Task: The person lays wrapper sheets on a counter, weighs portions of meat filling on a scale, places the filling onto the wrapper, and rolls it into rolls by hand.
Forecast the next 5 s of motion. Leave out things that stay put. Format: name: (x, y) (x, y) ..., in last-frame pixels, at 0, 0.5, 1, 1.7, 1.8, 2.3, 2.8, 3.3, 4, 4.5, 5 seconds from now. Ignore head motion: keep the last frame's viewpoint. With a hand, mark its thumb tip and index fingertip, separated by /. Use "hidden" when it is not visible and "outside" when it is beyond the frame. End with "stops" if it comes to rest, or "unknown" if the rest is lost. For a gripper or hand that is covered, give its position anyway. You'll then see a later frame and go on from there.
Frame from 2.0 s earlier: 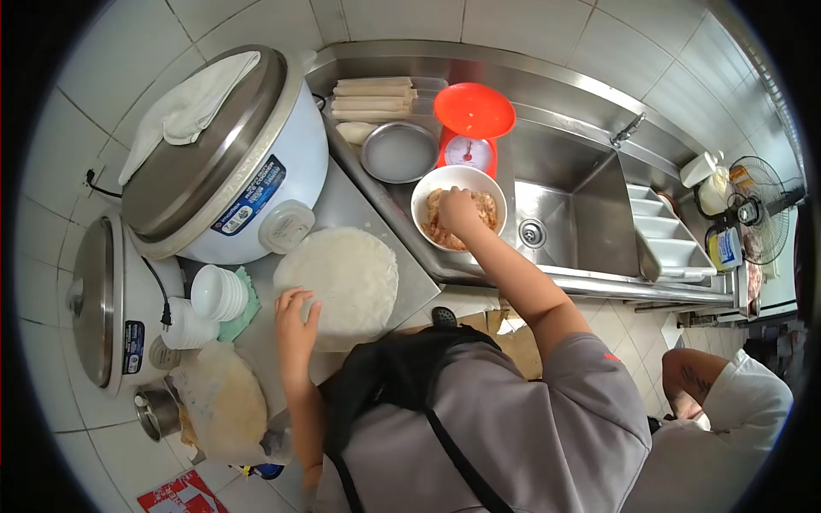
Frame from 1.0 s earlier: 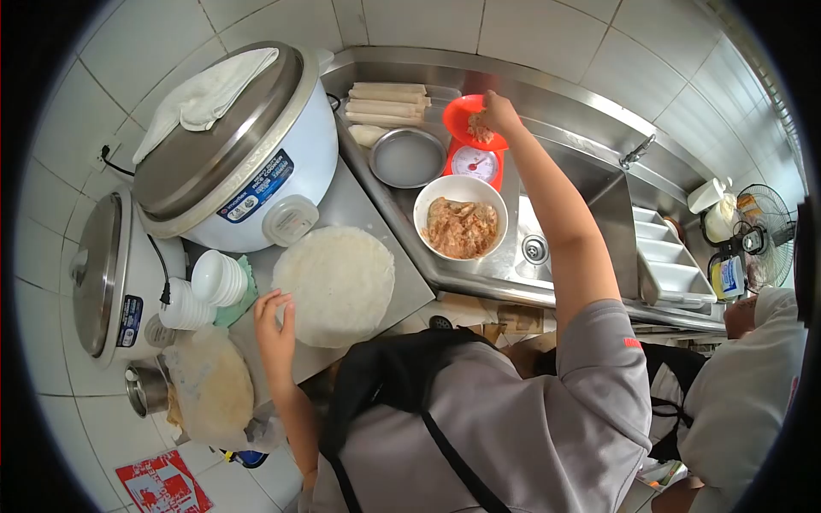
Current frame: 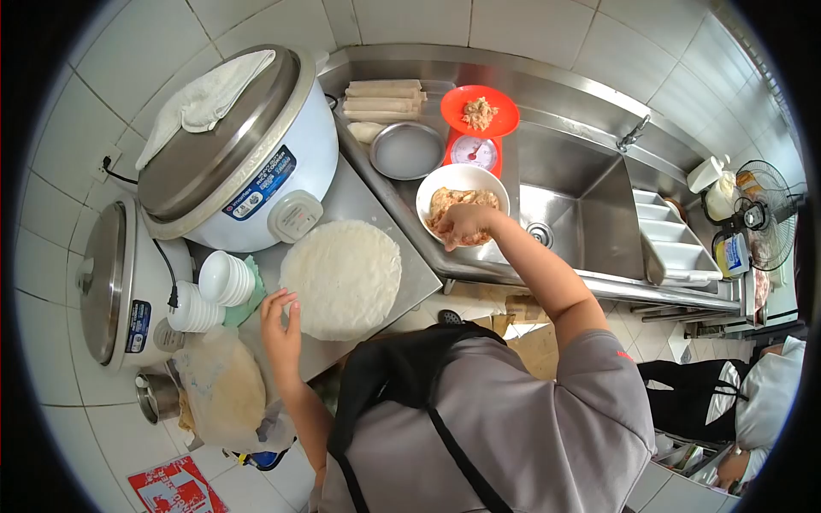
portion of meat filling: (478, 113) (478, 113) (478, 113) (478, 113) (478, 113) (476, 122) (356, 218) (333, 282) (333, 284) (323, 294) (320, 293)
left hand: (295, 305)/(294, 298) (294, 305)/(292, 298) (283, 316)/(281, 310) (281, 310)/(280, 304) (282, 309)/(281, 304) (275, 325)/(274, 320) (288, 311)/(284, 302) (327, 285)/(326, 282) (334, 303)/(323, 276) (316, 305)/(308, 291) (307, 311)/(305, 300)
right hand: (449, 252)/(442, 234) (484, 124)/(479, 123) (479, 99)/(479, 92) (479, 87)/(476, 83) (474, 92)/(474, 90) (469, 125)/(460, 121) (365, 229)/(340, 217) (343, 281)/(331, 278) (344, 290)/(334, 275) (331, 289)/(326, 282) (316, 308)/(314, 296)

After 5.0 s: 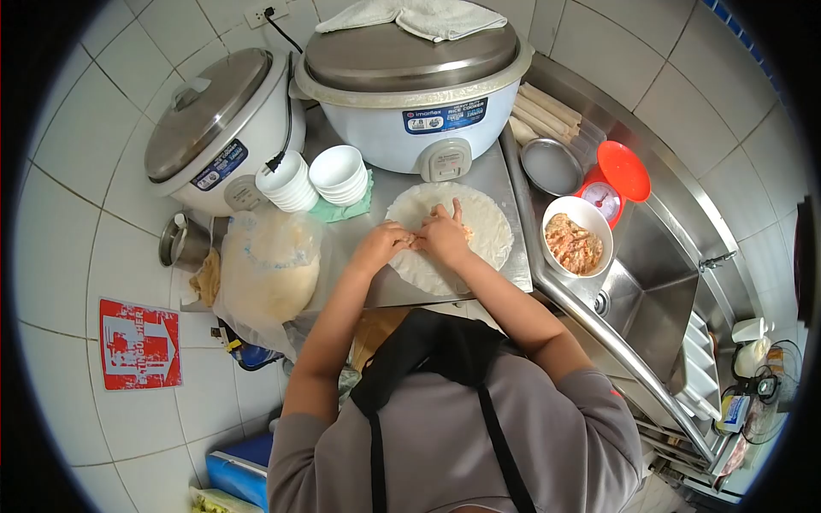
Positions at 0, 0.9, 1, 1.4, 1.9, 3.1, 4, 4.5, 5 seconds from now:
portion of meat filling: (426, 239) (453, 235) (455, 237) (462, 238) (461, 240) (456, 240) (444, 241) stops
left hand: (407, 246)/(410, 236) (450, 240)/(451, 234) (453, 238)/(454, 232) (477, 239)/(477, 230) (486, 235)/(486, 230) (452, 253)/(451, 234) (409, 254)/(412, 237) (405, 249)/(407, 236) (444, 285)/(440, 277)
right hand: (416, 249)/(418, 238) (452, 241)/(460, 234) (455, 238)/(463, 230) (475, 248)/(479, 230) (486, 247)/(489, 228) (466, 248)/(463, 234) (414, 255)/(415, 236) (495, 244)/(495, 231) (499, 271)/(497, 245)

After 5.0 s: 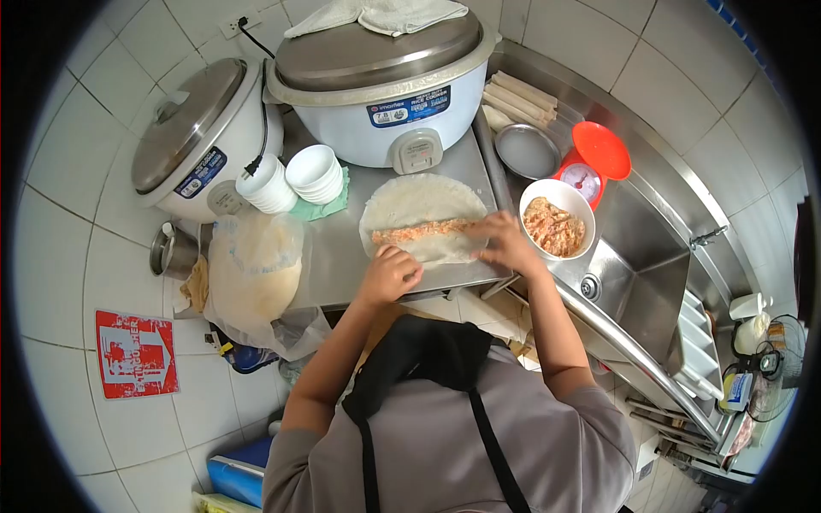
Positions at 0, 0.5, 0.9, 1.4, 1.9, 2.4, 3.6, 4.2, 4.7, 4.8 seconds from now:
left hand: (421, 274)/(416, 266) (408, 256)/(402, 248) (402, 199)/(393, 193) (369, 230)/(358, 225) (394, 196)/(400, 191) (399, 184)/(405, 195) (422, 253)/(418, 234) (396, 255)/(393, 242) (375, 242)/(377, 238) (375, 242)/(377, 235)
right hand: (476, 257)/(471, 231) (480, 232)/(475, 231) (429, 212)/(422, 208) (402, 231)/(403, 230) (386, 247)/(389, 231) (387, 257)/(384, 244) (450, 242)/(445, 227) (457, 240)/(458, 225) (471, 205)/(473, 205) (445, 225)/(445, 223)

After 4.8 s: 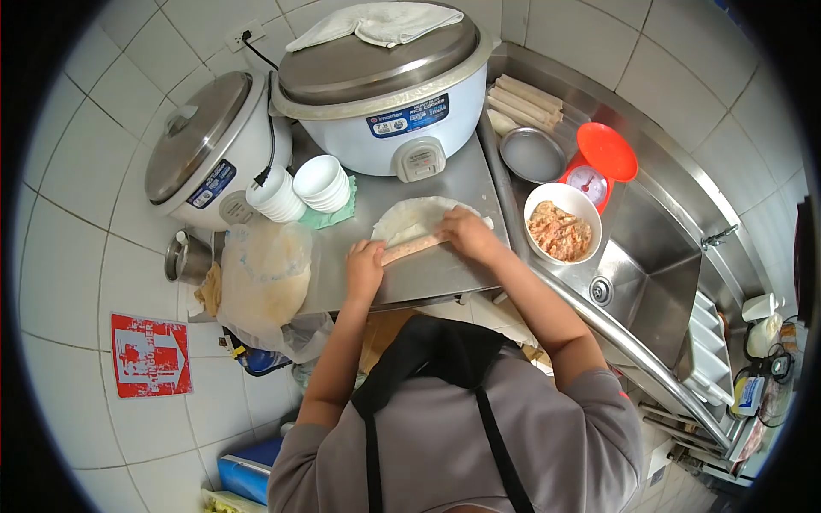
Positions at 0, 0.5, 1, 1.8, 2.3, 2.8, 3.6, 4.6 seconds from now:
round spring roll wrapper: (425, 235) (422, 228) (420, 220) (422, 224) (415, 227) (418, 230) (419, 230) (428, 181)
left hand: (381, 249)/(382, 242) (411, 243)/(412, 232) (418, 238)/(414, 223) (383, 255)/(372, 236) (382, 256)/(365, 231) (396, 256)/(389, 239) (413, 243)/(410, 229) (447, 187)/(430, 166)
right hand: (448, 232)/(448, 230) (427, 240)/(424, 235) (424, 232)/(418, 223) (517, 155)/(525, 168) (402, 220)/(422, 203) (440, 234)/(435, 218) (423, 225)/(424, 223) (443, 176)/(441, 147)

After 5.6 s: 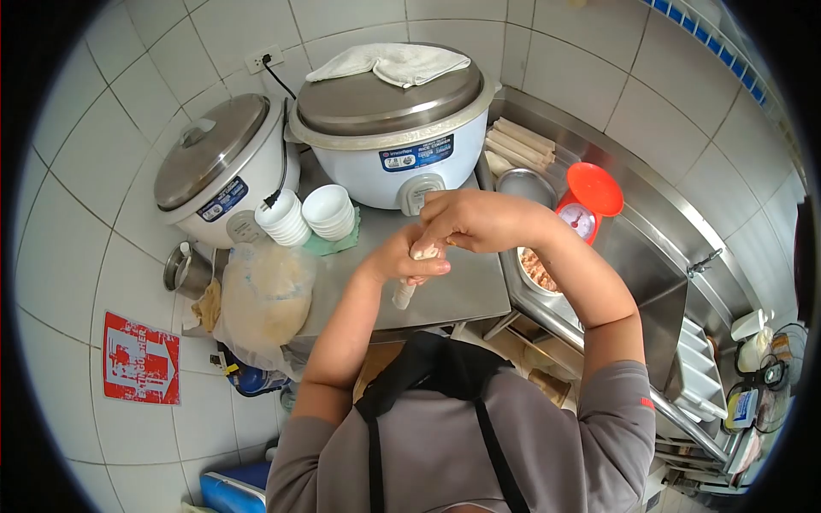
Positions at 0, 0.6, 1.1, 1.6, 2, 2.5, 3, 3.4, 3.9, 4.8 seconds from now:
round spring roll wrapper: (413, 273) (397, 269) (375, 221) (403, 258) (398, 225) (400, 229) (410, 268) (404, 276) (392, 262) (400, 253)
left hand: (444, 269)/(442, 260) (430, 236)/(417, 239) (286, 185)/(343, 171) (400, 251)/(413, 263) (418, 217)/(421, 219) (426, 225)/(423, 221) (443, 266)/(433, 267) (440, 256)/(435, 250) (403, 225)/(399, 215) (348, 211)/(356, 196)
right hand: (448, 250)/(423, 252) (394, 228)/(380, 213) (422, 245)/(410, 229) (425, 220)/(414, 219) (423, 237)/(411, 212) (405, 247)/(406, 222) (430, 249)/(408, 246) (422, 246)/(415, 248) (394, 228)/(388, 215) (415, 280)/(410, 266)

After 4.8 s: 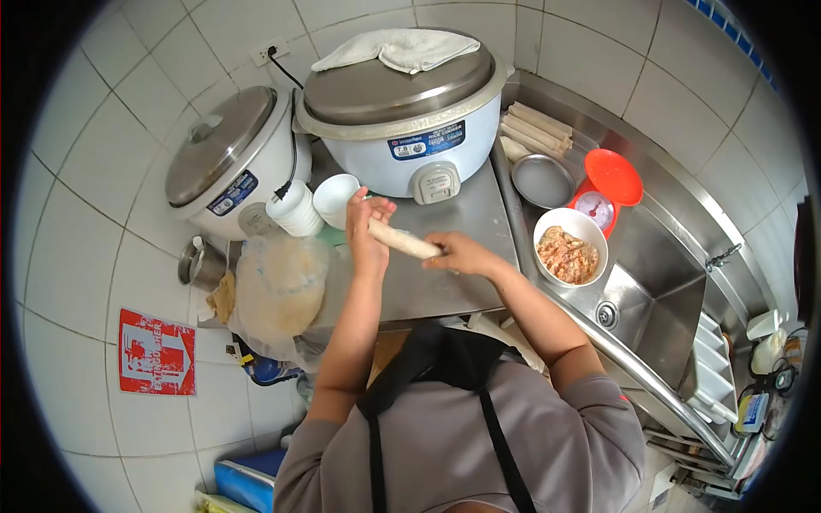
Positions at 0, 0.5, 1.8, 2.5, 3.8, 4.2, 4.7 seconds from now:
round spring roll wrapper: (410, 244) (454, 248) (445, 256) (439, 239) (534, 126) stops
left hand: (355, 202)/(365, 186) (429, 253)/(419, 233) (425, 271)/(418, 259) (425, 255)/(419, 225) (423, 283)/(415, 273) stops
right hand: (426, 271)/(422, 256) (499, 198)/(520, 190) (449, 269)/(454, 244) (443, 252)/(437, 232) (531, 126)/(520, 111) (534, 127)/(530, 119) (545, 130)/(549, 127)

